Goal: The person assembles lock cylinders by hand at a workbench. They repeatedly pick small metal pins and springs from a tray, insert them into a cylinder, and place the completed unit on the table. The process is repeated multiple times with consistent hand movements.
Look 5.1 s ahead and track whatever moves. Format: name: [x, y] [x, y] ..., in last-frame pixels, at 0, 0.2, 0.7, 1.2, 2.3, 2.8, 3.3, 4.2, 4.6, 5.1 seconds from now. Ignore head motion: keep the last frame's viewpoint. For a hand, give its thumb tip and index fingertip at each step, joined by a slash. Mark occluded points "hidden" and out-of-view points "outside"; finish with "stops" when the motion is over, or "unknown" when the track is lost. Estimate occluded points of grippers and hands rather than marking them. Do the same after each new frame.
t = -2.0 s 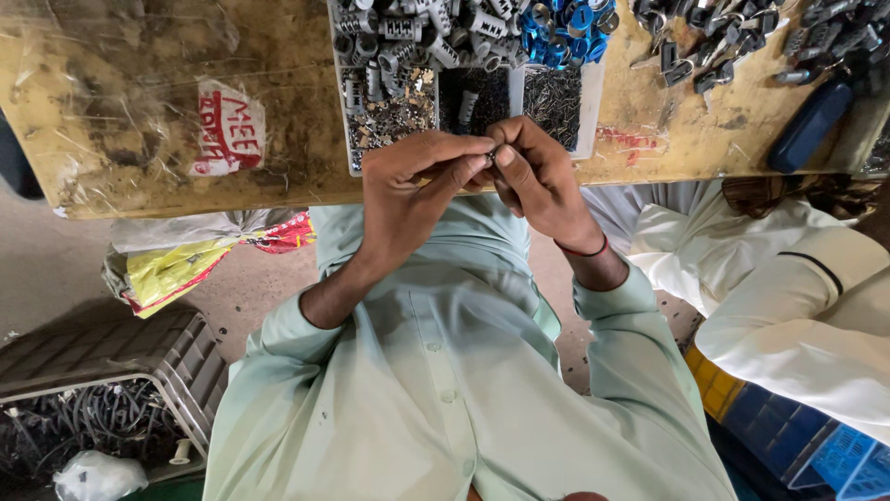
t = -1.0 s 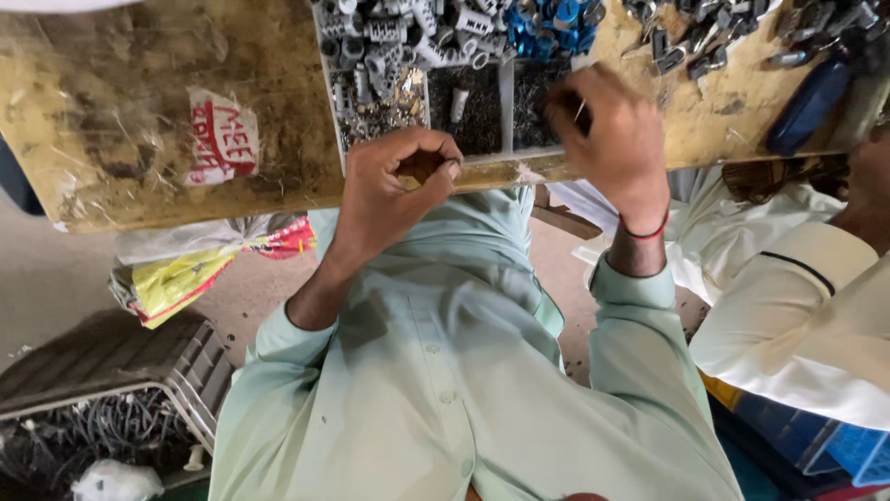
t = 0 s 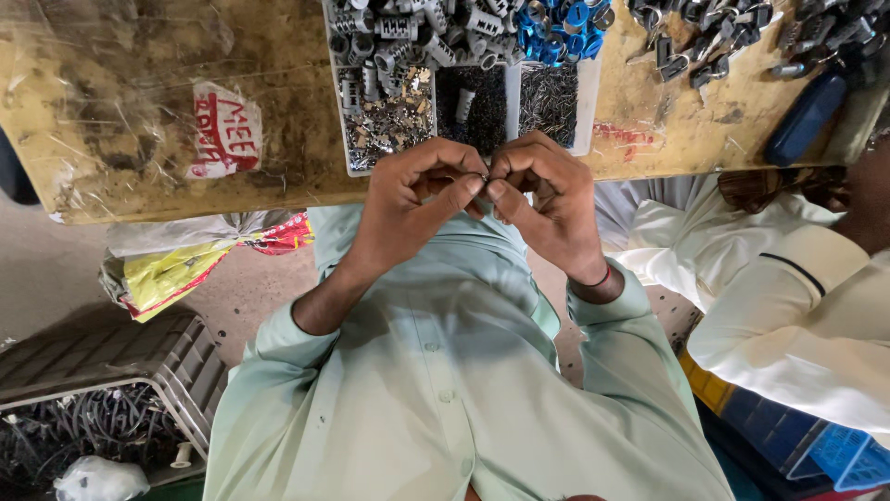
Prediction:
grey lock cylinder: [464, 103] [464, 103] [464, 103] [464, 103] [472, 178] [475, 176] hidden hidden hidden hidden
blue lock cap: hidden hidden hidden hidden hidden hidden [566, 53] [472, 202] [468, 183] [478, 192]
small dark lock insert: [487, 182] [485, 179] [474, 202] [469, 193] [469, 187] hidden hidden hidden hidden hidden
left hand: [472, 181]/[480, 170] [470, 181]/[471, 170] [462, 205]/[466, 195] [461, 196]/[464, 192] [460, 189]/[447, 190] [467, 186]/[464, 166] [460, 187]/[468, 177] [471, 205]/[473, 176] [469, 192]/[475, 165] [476, 203]/[485, 174]
right hand: [494, 186]/[498, 176] [486, 182]/[501, 166] [483, 206]/[486, 198] [496, 119]/[498, 95] [489, 181]/[474, 170] [480, 199]/[481, 150] [567, 57]/[564, 52] [481, 199]/[468, 162] [644, 25]/[661, 3] [626, 114]/[616, 99]

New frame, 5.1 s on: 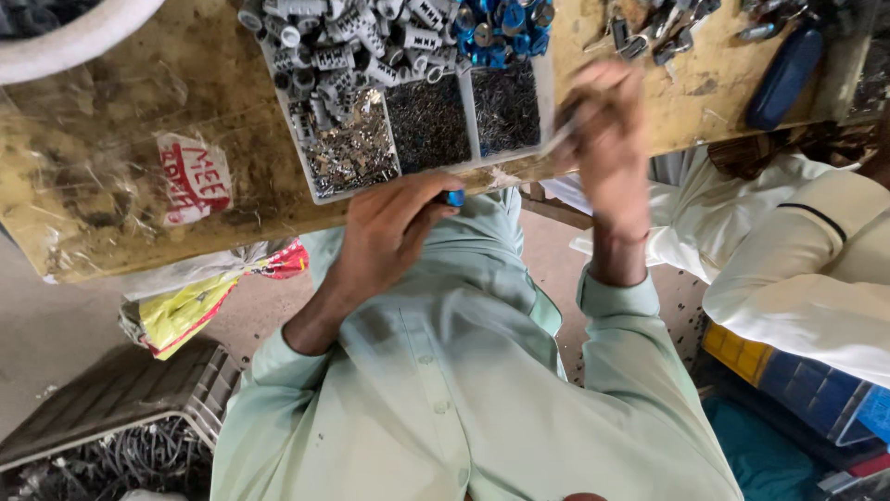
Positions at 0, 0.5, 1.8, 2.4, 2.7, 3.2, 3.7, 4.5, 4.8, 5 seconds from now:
blue lock cap: [453, 198] [459, 198] [566, 70] stops
black-headed keys on a ring: [570, 122] [508, 179] [577, 80] stops
small dark blue lock insert: hidden hidden hidden [457, 142] [471, 124] [452, 188] [458, 143] [446, 194] [449, 204] [449, 207]
left hand: [451, 209]/[454, 180] [452, 210]/[451, 181] [367, 164]/[355, 163] [377, 171]/[372, 159] [366, 170]/[363, 157] [425, 184]/[426, 169] [356, 169]/[348, 148] [429, 197]/[434, 180] [432, 203]/[438, 188] [433, 208]/[437, 191]
right hand: [591, 100]/[579, 86] [503, 173]/[512, 139] [432, 138]/[437, 124] [464, 144]/[466, 132] [473, 133]/[471, 126] [458, 187]/[459, 181] [463, 145]/[466, 139] [455, 193]/[455, 186] [458, 205]/[457, 193] [457, 206]/[455, 198]

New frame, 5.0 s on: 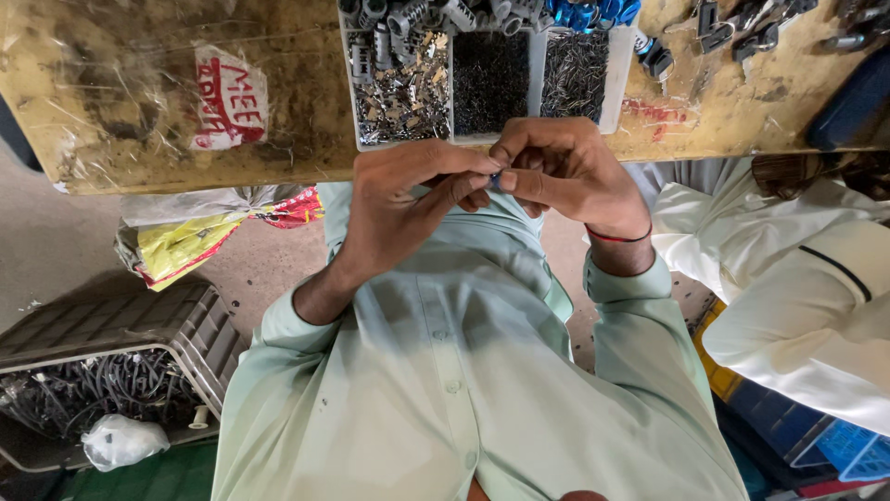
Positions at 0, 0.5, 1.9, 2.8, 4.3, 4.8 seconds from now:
left hand: [480, 176]/[488, 159] [467, 171]/[476, 155] [483, 181]/[490, 166] [473, 169]/[482, 157] [486, 193]/[490, 186] [466, 226]/[470, 219]
right hand: [502, 178]/[500, 169] [489, 171]/[490, 162] [500, 179]/[523, 141] [567, 105]/[570, 103] [490, 203]/[519, 180] [460, 137]/[455, 119]

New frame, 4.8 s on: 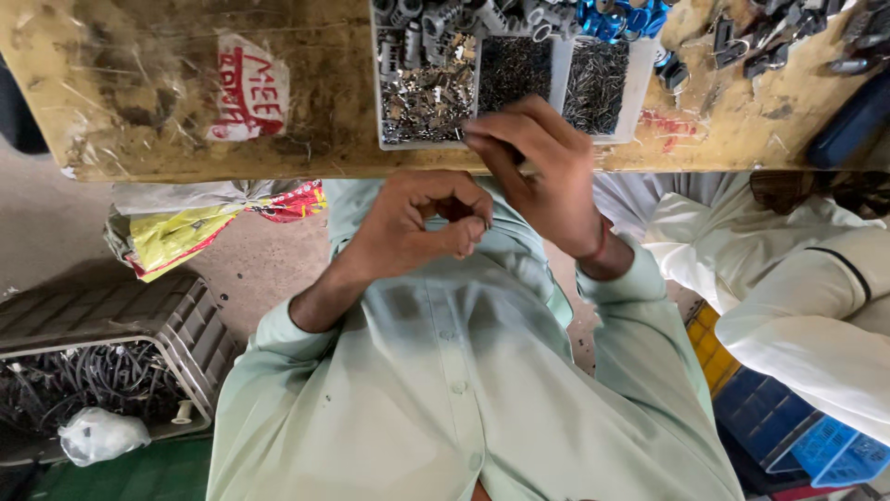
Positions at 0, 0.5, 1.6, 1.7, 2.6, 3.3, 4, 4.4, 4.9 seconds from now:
grey lock cylinder: hidden [459, 123] [486, 157] [498, 173] hidden hidden hidden hidden hidden
blue lock cap: hidden hidden hidden hidden [628, 58] [507, 173] [502, 187] [490, 181] [494, 181]
left hand: [478, 228]/[482, 222] [460, 203]/[463, 195] [478, 172]/[473, 159] [496, 193]/[491, 160] [490, 192]/[499, 179] [481, 203]/[493, 185] [498, 197]/[506, 171] [486, 192]/[494, 163] [482, 189]/[502, 164]
right hand: [475, 140]/[473, 121] [470, 131]/[461, 107] [503, 171]/[484, 148] [494, 181]/[500, 140] [621, 61]/[622, 54] [522, 183]/[515, 165] [593, 44]/[603, 18] [752, 101]/[729, 102] [667, 102]/[688, 88]

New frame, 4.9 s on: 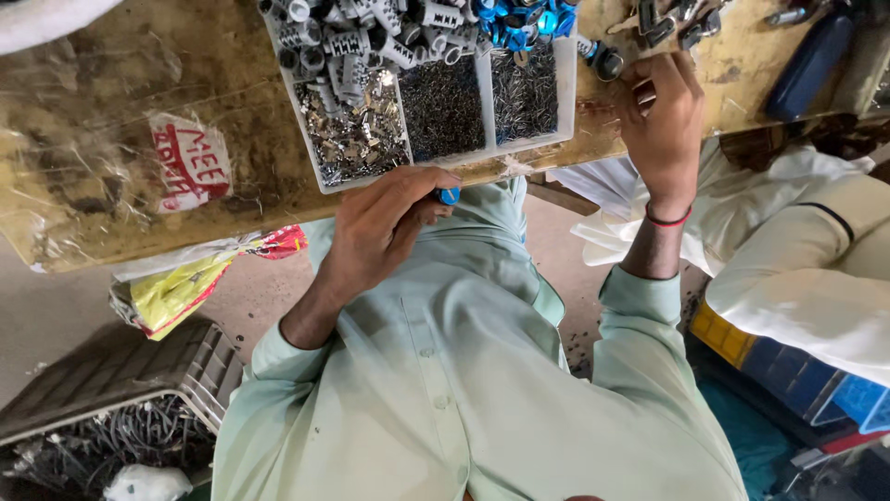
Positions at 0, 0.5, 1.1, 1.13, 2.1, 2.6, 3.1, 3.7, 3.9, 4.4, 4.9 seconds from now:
grey lock cylinder: [585, 46] [619, 72] [418, 125] [411, 138] hidden hidden hidden hidden hidden hidden hidden
blue lock cap: [594, 53] [632, 70] [429, 141] [423, 150] hidden hidden hidden hidden hidden hidden hidden
black-headed keys on a ring: [609, 64] [653, 78] [454, 175] [454, 177] hidden hidden hidden hidden hidden hidden hidden
blue lock cap: [448, 195] [467, 196] [459, 198] [465, 200] hidden hidden hidden hidden hidden hidden hidden
small dark lock insert: hidden hidden hidden hidden hidden hidden [468, 174] [459, 198] [456, 198] [434, 179] [456, 187]
left hand: [440, 204]/[450, 178] [461, 210]/[464, 180] [459, 208]/[455, 178] [462, 213]/[455, 184] [361, 147]/[348, 148] [398, 156]/[385, 138] [449, 177]/[451, 156] [451, 207]/[449, 195] [449, 202]/[449, 192] [425, 177]/[424, 171] [444, 191]/[454, 183]
right hand: [616, 80]/[633, 64] [639, 90]/[660, 78] [452, 228]/[465, 160] [458, 229]/[468, 165] [455, 118]/[463, 104] [460, 120]/[459, 109] [479, 182]/[479, 169] [470, 201]/[485, 175] [491, 180]/[491, 163] [539, 100]/[548, 90] [470, 194]/[478, 187]

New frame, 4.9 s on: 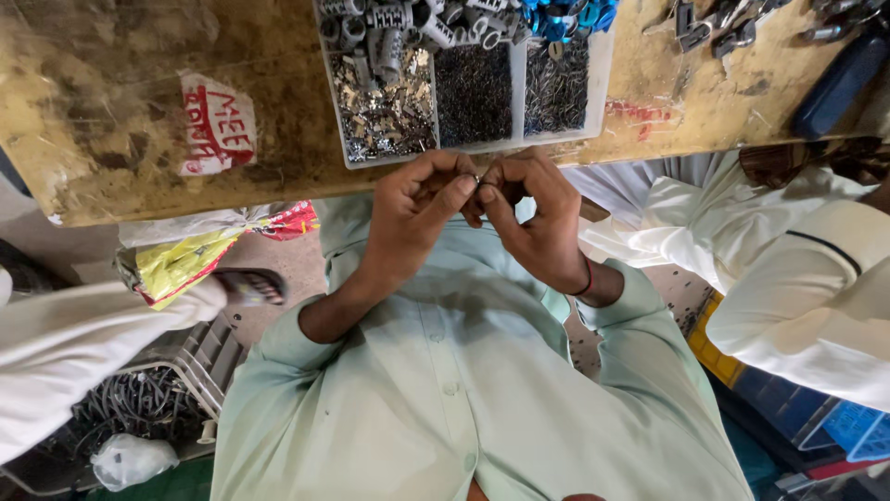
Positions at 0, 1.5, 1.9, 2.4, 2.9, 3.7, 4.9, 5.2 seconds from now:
blue lock cap: hidden hidden hidden hidden hidden hidden [494, 190] [490, 211]
left hand: [466, 182]/[476, 175] [474, 200]/[475, 194] [467, 196]/[468, 187] [453, 192]/[454, 189] [457, 177]/[450, 180] [482, 189]/[476, 167] [470, 212]/[471, 197] [487, 222]/[501, 188]
right hand: [489, 188]/[498, 181] [488, 203]/[493, 195] [484, 193]/[484, 182] [480, 123]/[479, 107] [486, 166]/[469, 137] [479, 197]/[480, 159] [507, 189]/[514, 174] [490, 206]/[507, 172]

